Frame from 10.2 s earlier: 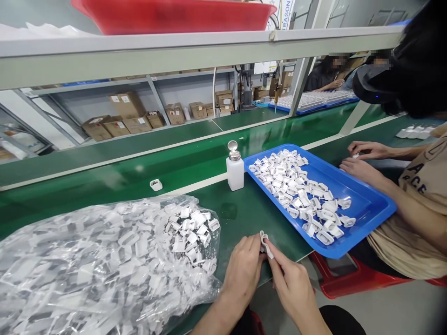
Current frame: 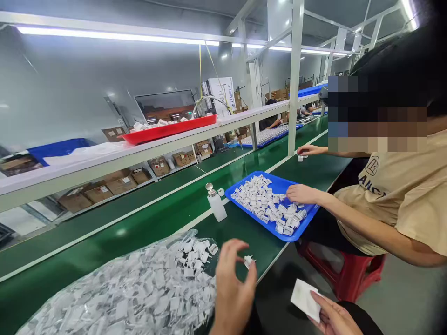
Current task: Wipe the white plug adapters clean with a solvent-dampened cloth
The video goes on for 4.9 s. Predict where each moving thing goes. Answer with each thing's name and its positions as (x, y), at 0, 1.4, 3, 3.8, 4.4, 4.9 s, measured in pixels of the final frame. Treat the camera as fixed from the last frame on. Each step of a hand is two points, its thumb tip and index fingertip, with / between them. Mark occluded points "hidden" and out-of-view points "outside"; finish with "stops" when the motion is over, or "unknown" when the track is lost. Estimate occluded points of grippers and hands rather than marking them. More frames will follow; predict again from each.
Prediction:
white cloth: (306, 299) (271, 273) (264, 309) (270, 304) (260, 303) (288, 296)
white plug adapter: (249, 262) (248, 264) (251, 310) (256, 311) (258, 319) (258, 311)
left hand: (245, 253)/(245, 240) (248, 268)/(247, 254) (251, 321)/(260, 308) (256, 324)/(259, 302) (254, 319)/(257, 307) (262, 323)/(256, 302)
right hand: (305, 283)/(299, 288) (270, 277)/(268, 278) (266, 323)/(255, 291) (269, 322)/(258, 299) outside/(257, 301) (296, 317)/(286, 293)

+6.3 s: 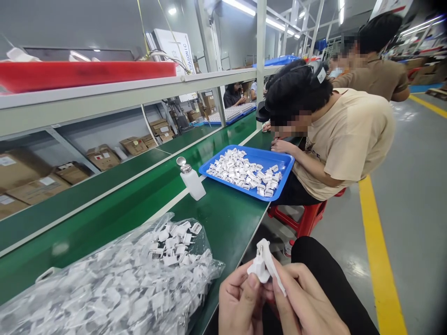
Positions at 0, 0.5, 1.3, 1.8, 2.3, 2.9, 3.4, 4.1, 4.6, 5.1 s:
white cloth: (270, 261) (276, 285) (315, 269) (337, 260) (286, 243) (255, 242) (266, 222) (278, 201) (302, 210) (284, 225)
white plug adapter: (259, 268) (264, 287) outside (301, 281) (273, 242) (252, 256) (245, 221) (274, 209) (264, 181) hidden
left hand: (260, 272)/(263, 262) (273, 291)/(279, 300) outside/(314, 327) (315, 290)/(302, 282) (279, 242)/(279, 241) (238, 272)/(242, 245) (253, 221)/(245, 221) (273, 219)/(272, 207) (271, 182)/(266, 174) (219, 225)/(220, 214)
right hand: (278, 288)/(265, 258) (292, 321)/(280, 289) unknown

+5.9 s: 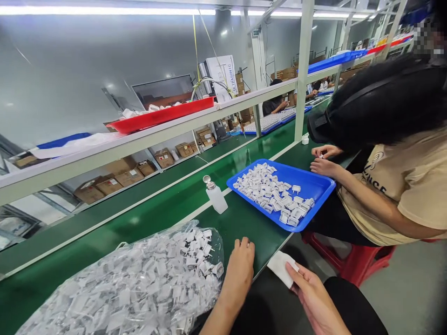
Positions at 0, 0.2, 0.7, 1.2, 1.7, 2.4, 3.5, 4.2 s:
white cloth: (282, 267) (284, 269) (255, 239) (251, 259) (251, 258) (252, 257) (253, 261) (295, 250)
white plug adapter: hidden (246, 245) (245, 248) (247, 254) (249, 256) (249, 258) (250, 258) (254, 242)
left hand: (240, 257)/(253, 251) (248, 264)/(255, 249) (246, 251)/(245, 240) (244, 263)/(251, 249) (246, 271)/(252, 249) (250, 275)/(251, 251) (244, 277)/(249, 250) (247, 242)/(253, 249)
right hand: (285, 262)/(276, 261) (288, 263)/(279, 262) (260, 249)/(253, 240) (258, 271)/(242, 259) (257, 268)/(243, 256) (255, 270)/(243, 255) (256, 272)/(244, 266) (302, 247)/(300, 263)

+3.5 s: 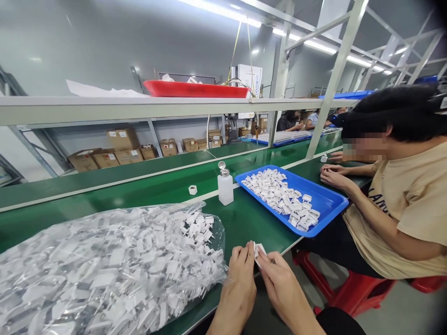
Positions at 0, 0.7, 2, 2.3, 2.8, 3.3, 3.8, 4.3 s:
white cloth: (259, 252) (310, 249) (261, 244) (259, 235) (262, 246) (262, 238) (262, 246) (258, 239)
white plug adapter: (254, 251) (261, 236) (256, 246) (255, 243) (256, 243) (258, 243) (255, 243) (253, 243)
left hand: (245, 269)/(254, 243) (255, 233)/(259, 243) (250, 265)/(263, 243) (251, 266)/(258, 240) (254, 264)/(258, 240) (252, 268)/(258, 241) stops
right hand: (262, 264)/(248, 256) (320, 247)/(313, 264) (261, 254)/(251, 251) (262, 240)/(256, 249) (265, 270)/(254, 257) (263, 247)/(255, 249) (263, 265)/(253, 256) (265, 249)/(256, 244)

